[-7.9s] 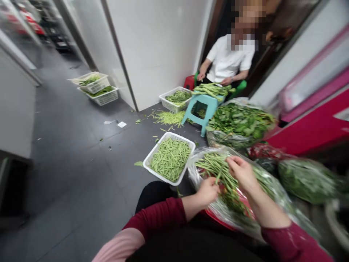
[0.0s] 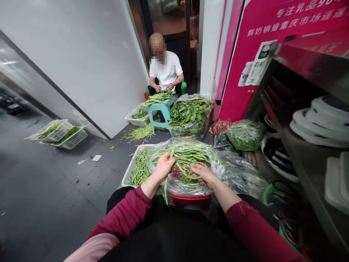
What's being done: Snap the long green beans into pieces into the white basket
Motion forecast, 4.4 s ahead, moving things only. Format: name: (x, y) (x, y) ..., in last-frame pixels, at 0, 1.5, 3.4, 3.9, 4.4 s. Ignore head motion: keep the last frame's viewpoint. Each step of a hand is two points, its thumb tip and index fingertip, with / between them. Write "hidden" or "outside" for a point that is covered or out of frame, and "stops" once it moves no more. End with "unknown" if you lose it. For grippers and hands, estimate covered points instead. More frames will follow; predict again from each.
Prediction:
bunch of long green beans: (184, 172) (194, 173) (200, 181) (199, 183) (200, 184)
left hand: (177, 158)/(174, 159) (191, 164)/(188, 167) (181, 153)/(186, 158) (195, 170)/(196, 172) (192, 174)/(191, 179)
right hand: (190, 166)/(191, 168) (191, 165)/(194, 170) (194, 174)/(195, 181) (195, 174)/(195, 171) (195, 182)/(193, 178)

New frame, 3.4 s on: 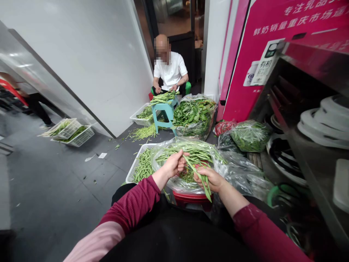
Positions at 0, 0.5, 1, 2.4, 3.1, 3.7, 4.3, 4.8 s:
bunch of long green beans: (202, 178) (201, 181) (202, 182) (199, 177) (206, 169) (204, 173) (203, 175) (204, 173)
left hand: (184, 150)/(189, 156) (197, 168)/(198, 170) (195, 172)/(193, 177) (197, 189)/(203, 185) (193, 169)/(195, 173) (186, 144)/(190, 148) (195, 156)/(192, 159) (200, 174)/(200, 175)
right hand: (196, 171)/(197, 179) (197, 172)/(197, 170) (197, 180)/(195, 176) unknown

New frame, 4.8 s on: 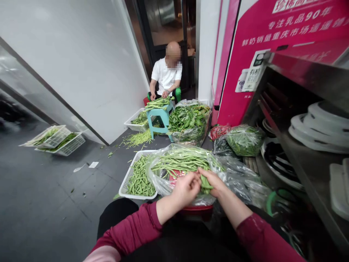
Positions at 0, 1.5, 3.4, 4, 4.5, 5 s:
bunch of long green beans: (204, 183) (199, 197) (204, 187) (206, 188) (199, 192) (192, 194)
left hand: (200, 185)/(200, 187) (193, 189)/(198, 189) (198, 174)/(202, 175) (188, 164)/(186, 168) (194, 174)/(191, 175) (184, 181)/(187, 178)
right hand: (197, 168)/(199, 174) (190, 184)/(192, 187) (197, 173)/(194, 177) (196, 175)/(198, 178) unknown

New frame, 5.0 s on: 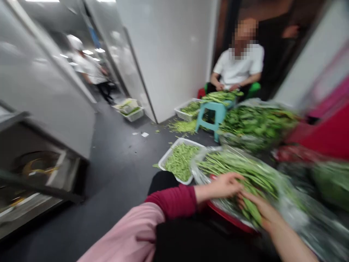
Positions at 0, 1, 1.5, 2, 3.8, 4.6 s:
bunch of long green beans: (250, 207) (224, 195) (201, 181) (191, 175) hidden hidden
left hand: (243, 187)/(246, 186) (218, 190)/(218, 192) (192, 179)/(197, 170) (185, 172)/(188, 173) unknown

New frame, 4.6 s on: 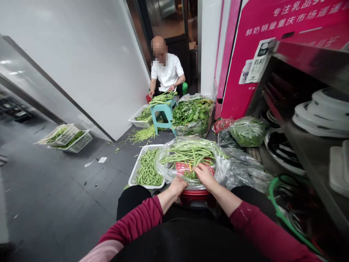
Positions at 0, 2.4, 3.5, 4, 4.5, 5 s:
small bunch of long green beans: (191, 175) (189, 166) (199, 173) (201, 175) (205, 171) (201, 176)
right hand: (193, 169)/(194, 172) (195, 164)/(197, 170) (196, 163)/(197, 173) (197, 161)/(197, 170) (201, 160)/(198, 165) (194, 165)/(193, 171)

